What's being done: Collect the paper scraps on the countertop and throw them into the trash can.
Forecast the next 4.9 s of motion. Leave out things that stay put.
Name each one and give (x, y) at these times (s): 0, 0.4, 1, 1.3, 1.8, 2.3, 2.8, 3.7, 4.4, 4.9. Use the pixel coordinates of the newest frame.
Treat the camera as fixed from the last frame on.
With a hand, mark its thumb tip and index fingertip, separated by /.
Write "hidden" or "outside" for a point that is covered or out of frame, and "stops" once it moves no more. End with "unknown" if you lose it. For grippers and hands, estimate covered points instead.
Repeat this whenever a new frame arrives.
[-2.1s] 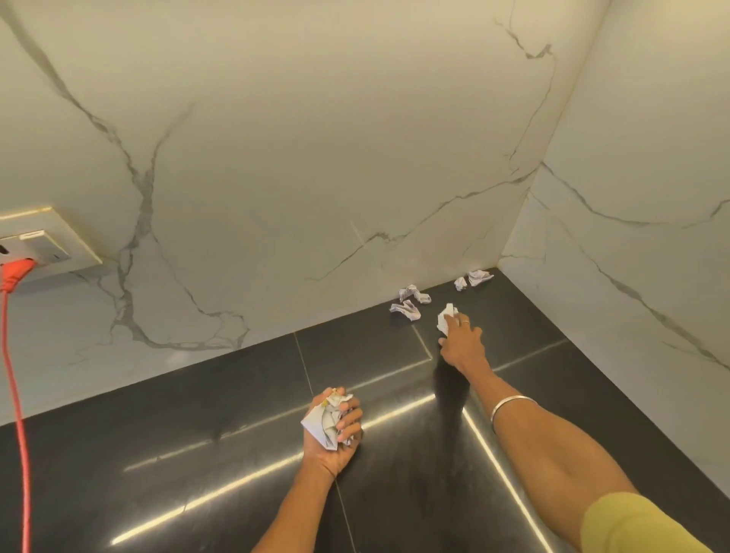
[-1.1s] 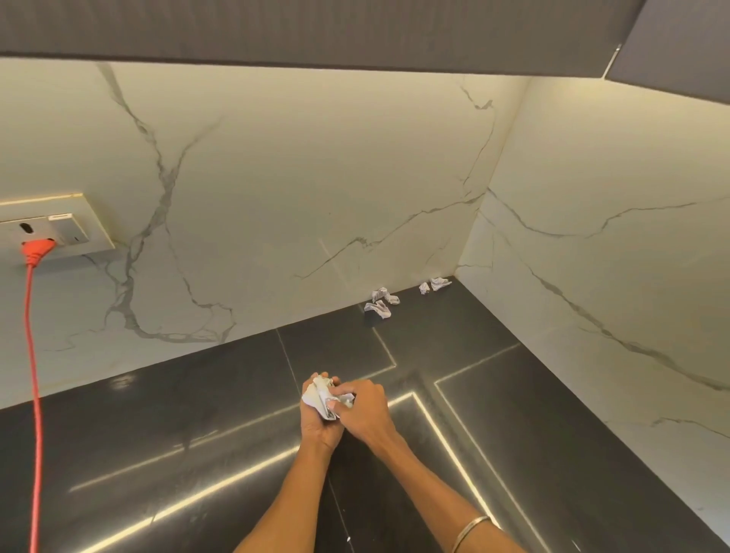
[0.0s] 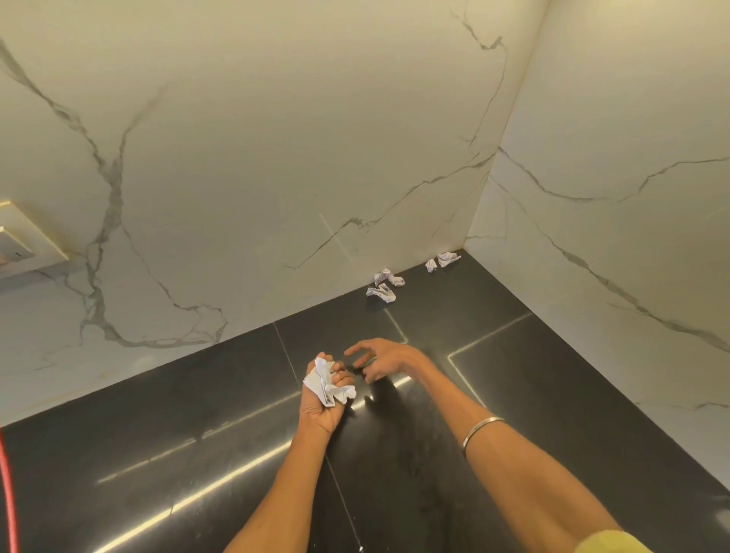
bunch of crumpled paper scraps: (327, 384) (334, 374) (340, 382) (340, 381) (340, 382) (343, 397) (347, 414) (365, 377) (379, 340) (362, 346)
clump of white paper scraps: (384, 286) (384, 286) (383, 290) (381, 290) (384, 318) (374, 359) (350, 381) hidden hidden hidden
left hand: (330, 357)/(328, 366) (334, 348)/(339, 355) (341, 354)/(345, 360) (344, 354)/(345, 358) (343, 354)/(342, 364) (344, 367)/(348, 369) (338, 385)/(356, 384) (379, 370)/(368, 378) (379, 318)/(375, 322) (369, 333)/(373, 330)
right hand: (369, 382)/(347, 360) (388, 301)/(393, 279) (386, 308)/(387, 290) (377, 304)/(388, 274) (408, 330)/(399, 330) (370, 376)/(376, 371) (346, 406)/(358, 403) (409, 380)/(395, 362) (446, 315)/(451, 298) (431, 280)/(442, 258)

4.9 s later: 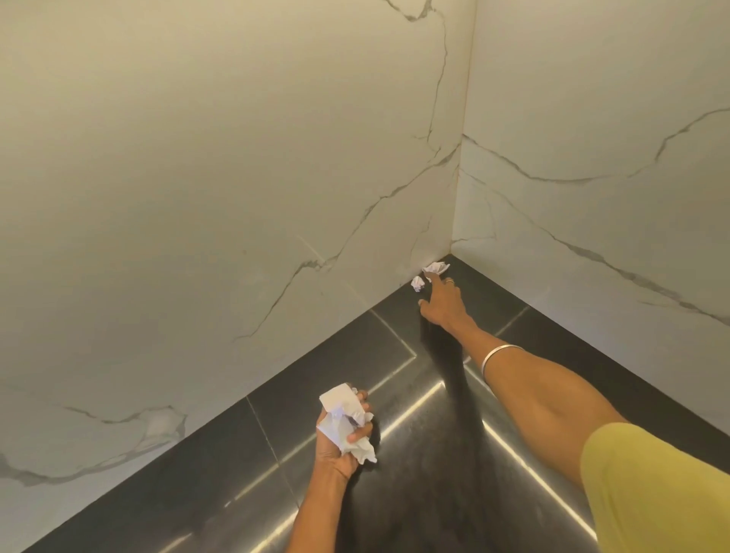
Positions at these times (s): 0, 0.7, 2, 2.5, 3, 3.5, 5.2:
bunch of crumpled paper scraps: (346, 422) (342, 418) (357, 445) (408, 539) outside outside outside
small clump of white paper scraps: (430, 274) (433, 272) (436, 375) hidden hidden hidden hidden
left hand: (349, 406)/(358, 393) (349, 394)/(360, 387) (357, 409)/(358, 419) (384, 493)/(402, 507) outside outside outside
right hand: (420, 302)/(428, 273) (425, 295)/(429, 288) (437, 380)/(450, 378) (425, 475)/(424, 521) outside outside outside

